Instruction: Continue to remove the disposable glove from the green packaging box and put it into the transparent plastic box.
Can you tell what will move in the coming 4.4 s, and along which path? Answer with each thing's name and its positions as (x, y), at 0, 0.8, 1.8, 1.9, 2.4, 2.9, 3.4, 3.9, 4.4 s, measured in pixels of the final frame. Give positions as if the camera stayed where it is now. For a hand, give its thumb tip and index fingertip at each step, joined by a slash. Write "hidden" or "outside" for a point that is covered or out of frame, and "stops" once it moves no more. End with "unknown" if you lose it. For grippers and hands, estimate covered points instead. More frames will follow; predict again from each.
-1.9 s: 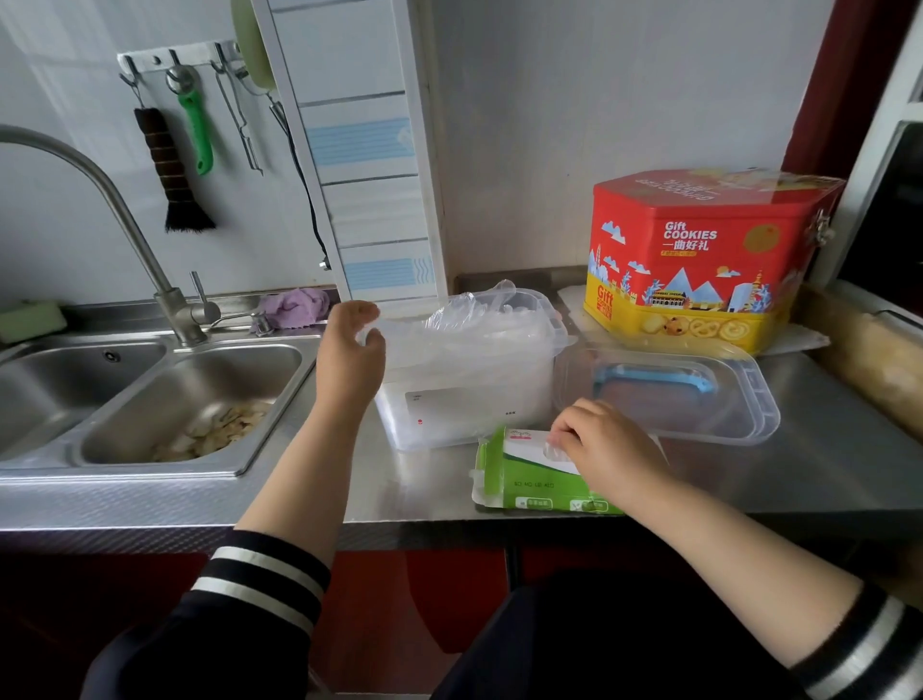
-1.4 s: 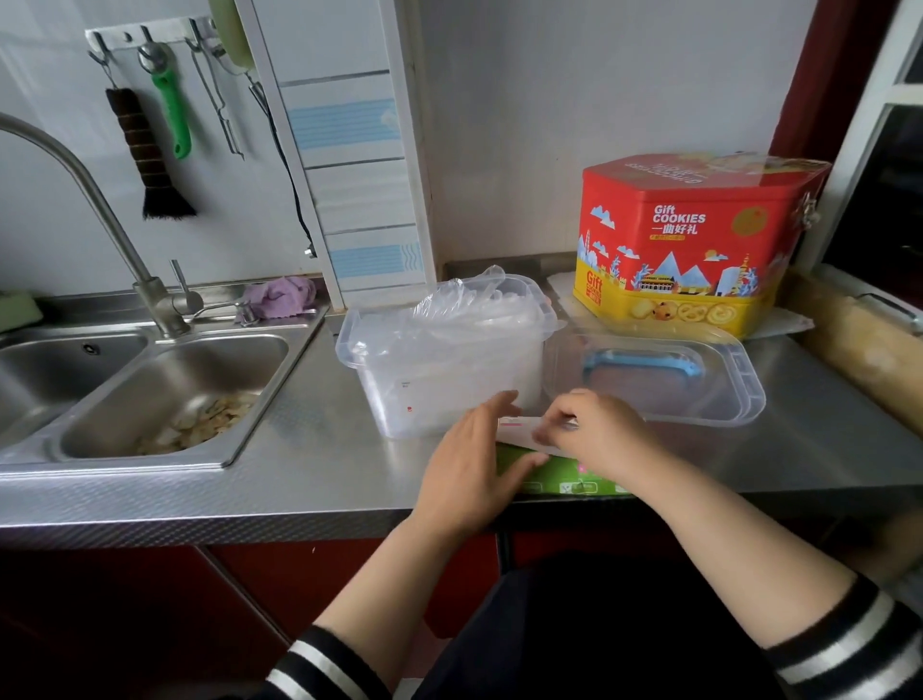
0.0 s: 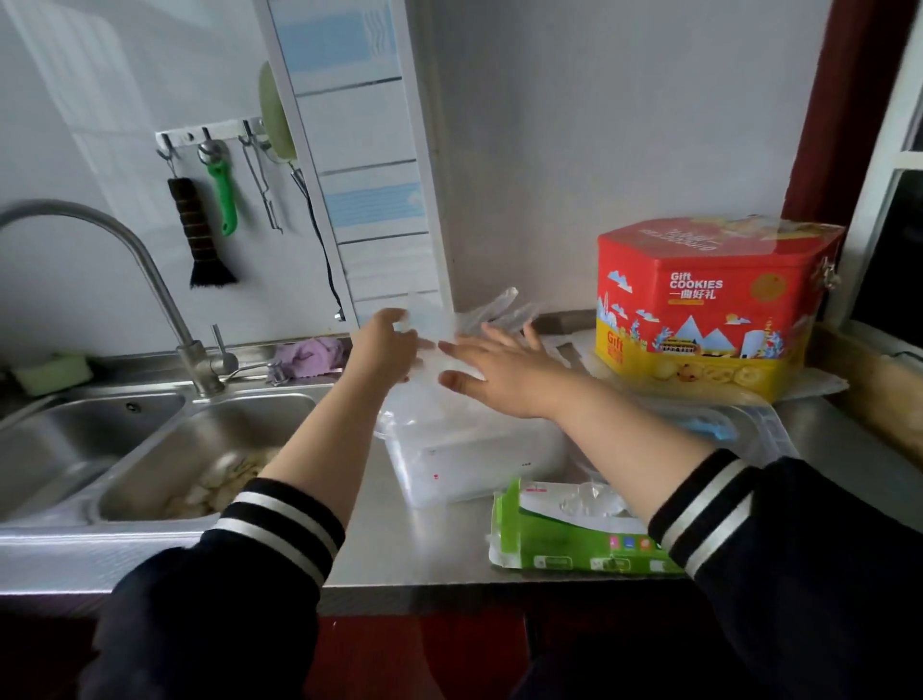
clear disposable glove: (454, 343) (467, 375) (494, 398) (494, 398) (494, 398) (494, 398) (494, 398) hidden hidden
clear disposable glove: hidden hidden hidden hidden hidden (594, 479) (647, 412) (668, 339) (452, 295)
left hand: (410, 331)/(405, 311) (437, 382)/(435, 400) (409, 355)/(425, 377) (421, 375)/(434, 386) (579, 503)/(569, 481) (607, 534)/(561, 464) (596, 487)/(579, 465) (373, 346)/(365, 366) (393, 359)/(396, 379)
right hand: (442, 373)/(440, 338) (498, 325)/(489, 324) (564, 516)/(559, 481) (566, 516)/(560, 493) (563, 499)/(572, 506) (605, 439)/(598, 460) (685, 330)/(652, 329) (733, 286)/(697, 296) (432, 259)/(433, 266)

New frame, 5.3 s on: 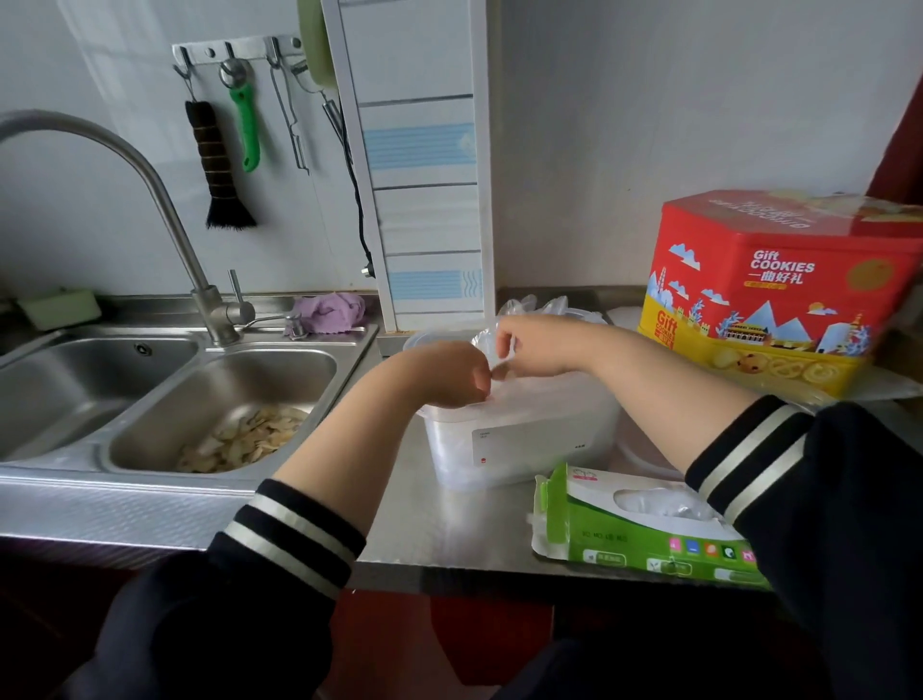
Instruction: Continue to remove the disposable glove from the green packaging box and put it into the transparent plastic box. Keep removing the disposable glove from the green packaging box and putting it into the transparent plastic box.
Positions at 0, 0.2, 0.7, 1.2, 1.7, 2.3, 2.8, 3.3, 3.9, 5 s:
clear disposable glove: (493, 351) (504, 357) (526, 358) (560, 365) (560, 365) (560, 365) hidden hidden hidden hidden
clear disposable glove: hidden hidden hidden hidden (701, 504) (782, 480) (858, 472) (709, 314) (525, 356) (666, 390)
left hand: (481, 385)/(480, 387) (474, 396)/(483, 392) (467, 403)/(476, 390) (475, 320)/(509, 304) (676, 542)/(631, 453) (672, 539)/(626, 471) (553, 351)/(667, 420) (573, 272)/(579, 260) (465, 373)/(465, 362) (558, 348)/(561, 350)
right hand: (486, 374)/(503, 362) (523, 392)/(514, 388) (570, 360)/(560, 340) (612, 334)/(611, 337) (623, 502)/(642, 505) (729, 404)/(721, 417) (766, 385)/(753, 383) (629, 366)/(629, 320) (514, 397)/(507, 391) (618, 493)/(623, 481)

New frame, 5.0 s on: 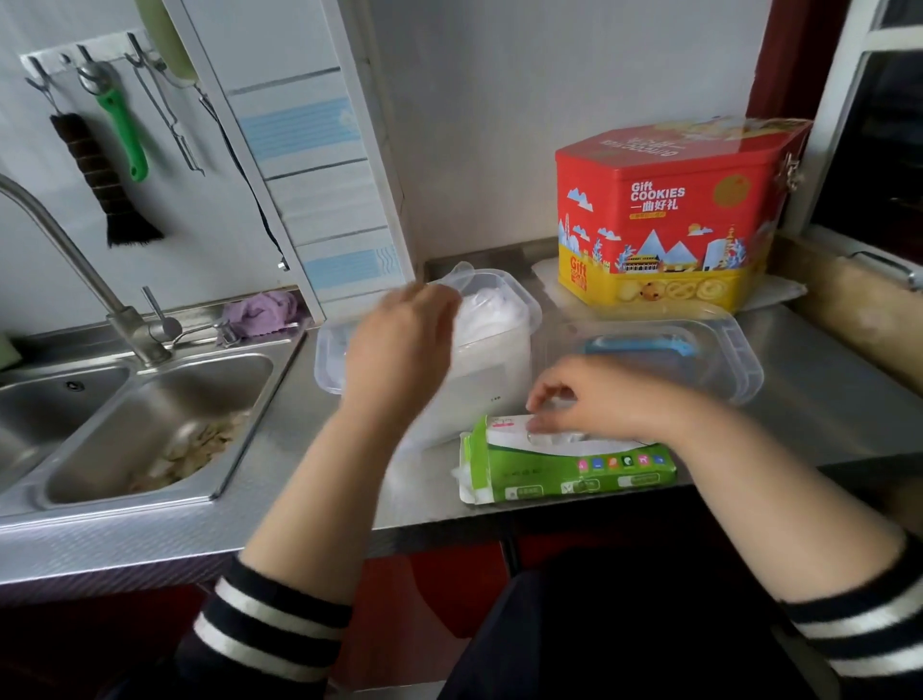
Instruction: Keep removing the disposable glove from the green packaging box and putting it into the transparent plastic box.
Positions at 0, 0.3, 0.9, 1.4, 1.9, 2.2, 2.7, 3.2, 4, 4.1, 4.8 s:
clear disposable glove: hidden hidden (569, 402) (598, 340) (490, 307) (447, 282) (426, 317) (441, 316) (430, 326) (430, 326) hidden
clear disposable glove: hidden hidden hidden hidden hidden hidden hidden hidden (556, 440) (559, 434) (575, 345)
left hand: (444, 306)/(451, 308) (578, 467)/(532, 400) (573, 468)/(531, 418) (522, 401)/(518, 395) (469, 259)/(502, 295) (386, 263)/(396, 261) (393, 363)/(415, 361) (393, 367)/(391, 352) (596, 482)/(548, 398) (595, 482)/(546, 396) (417, 304)/(542, 359)
right hand: (521, 430)/(529, 419) (538, 441)/(545, 436) (606, 361)/(600, 373) (681, 315)/(648, 314) (523, 355)/(517, 342) (427, 305)/(431, 294) (402, 375)/(419, 382) (515, 258)/(506, 270) (551, 416)/(557, 426) (559, 407)/(562, 419) (620, 327)/(615, 310)

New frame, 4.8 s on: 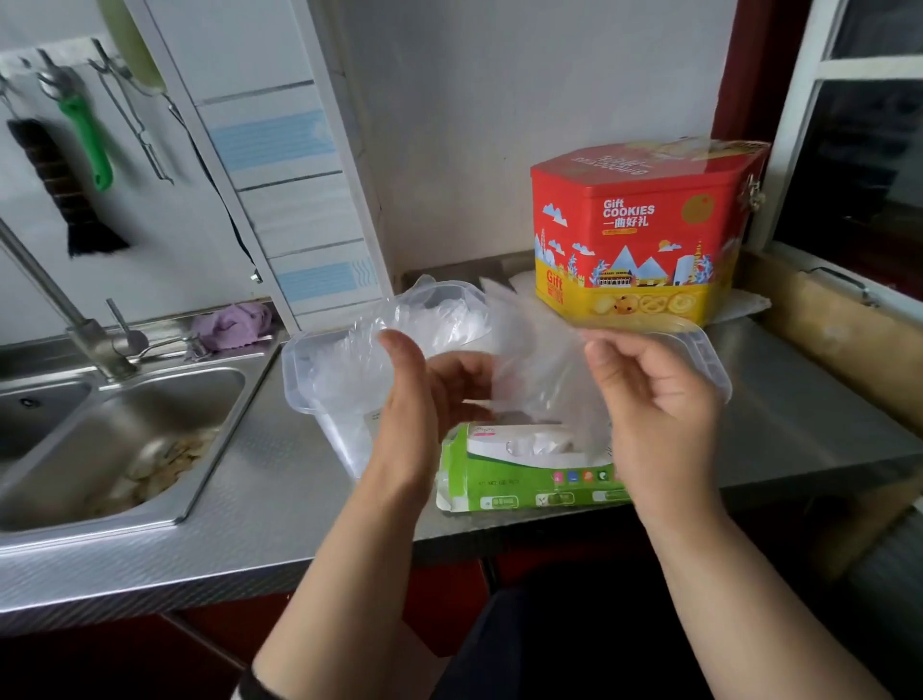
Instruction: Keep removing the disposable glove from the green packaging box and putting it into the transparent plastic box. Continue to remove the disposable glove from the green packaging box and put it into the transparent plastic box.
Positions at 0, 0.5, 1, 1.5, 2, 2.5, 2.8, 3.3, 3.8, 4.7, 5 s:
clear disposable glove: (545, 361) (405, 284) (388, 333) (409, 326) (397, 338) (397, 338) hidden hidden hidden hidden hidden
clear disposable glove: hidden hidden hidden hidden hidden (520, 445) (552, 373) (477, 356) (408, 266) (398, 331) (408, 327)
left hand: (385, 321)/(513, 376) (338, 294)/(325, 262) (381, 359)/(371, 365) (348, 364)/(368, 372) (460, 384)/(481, 361) (542, 472)/(510, 409) (543, 470)/(511, 415) (424, 284)/(521, 328) (343, 280)/(340, 255) (355, 361)/(378, 366) (361, 292)/(367, 292)
right hand: (588, 344)/(583, 327) (389, 320)/(379, 294) (389, 373)/(383, 378) (408, 257)/(406, 261) (500, 455)/(509, 442) (511, 424)/(522, 436) (586, 311)/(578, 326) (539, 349)/(532, 325) (406, 317)/(380, 278) (401, 297)/(402, 301) (469, 235)/(463, 251)

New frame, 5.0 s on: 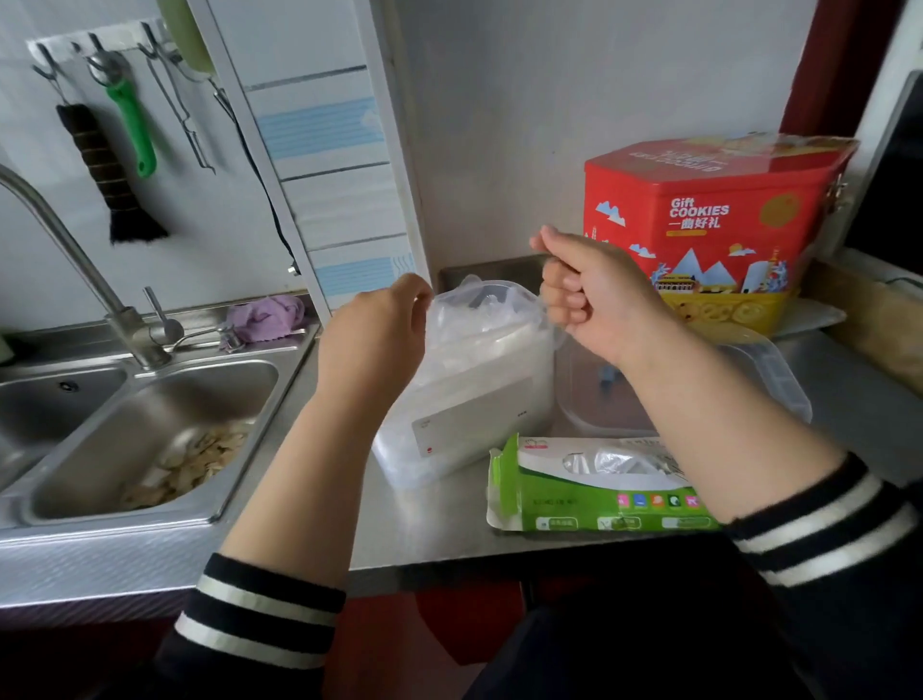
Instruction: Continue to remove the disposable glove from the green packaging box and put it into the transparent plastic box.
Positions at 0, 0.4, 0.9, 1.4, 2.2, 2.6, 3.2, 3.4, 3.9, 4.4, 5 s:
clear disposable glove: hidden hidden (610, 470) (692, 438) (553, 281) (424, 333) (433, 354) (443, 336) (493, 317) (552, 341) (552, 341)
left hand: (417, 291)/(421, 292) (582, 415)/(587, 395) (606, 475)/(574, 421) (603, 482)/(574, 439) (470, 271)/(463, 242) (377, 345)/(385, 280) (396, 393)/(398, 362) (400, 382)/(390, 335) (483, 344)/(492, 350) (487, 296)/(487, 291) (449, 246)/(443, 235)
right hand: (538, 234)/(531, 251) (562, 455)/(578, 448) (581, 442)/(594, 460) (694, 355)/(661, 368) (498, 324)/(492, 272) (428, 345)/(424, 325) (444, 347)/(439, 331) (449, 287)/(451, 289) (497, 238)/(478, 248) (569, 382)/(573, 394) (563, 473)/(573, 464)

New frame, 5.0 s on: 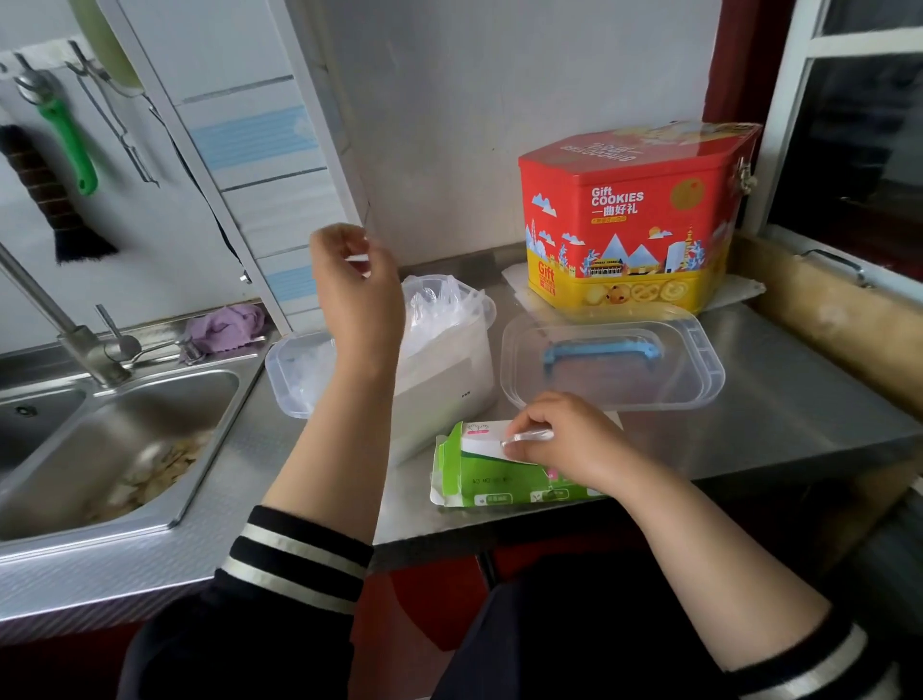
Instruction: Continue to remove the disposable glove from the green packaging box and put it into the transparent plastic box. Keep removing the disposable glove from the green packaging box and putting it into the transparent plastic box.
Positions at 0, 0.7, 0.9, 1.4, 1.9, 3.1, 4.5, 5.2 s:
clear disposable glove: hidden (519, 443) (538, 428) (585, 351) (429, 280) (386, 331) (395, 331) (395, 331)
clear disposable glove: hidden hidden hidden hidden hidden hidden (538, 361) (358, 210)
left hand: (369, 244)/(362, 233) (561, 467)/(505, 381) (559, 468)/(501, 379) (560, 468)/(508, 408) (411, 259)/(401, 245) (357, 358)/(336, 348) (549, 468)/(504, 406) (362, 389)/(331, 364)
right hand: (499, 449)/(507, 440) (520, 416)/(525, 429) (546, 391)/(544, 405) (646, 307)/(616, 298) (444, 318)/(435, 299) (397, 209)/(392, 227) (560, 279)/(544, 305) (370, 209)/(351, 209)

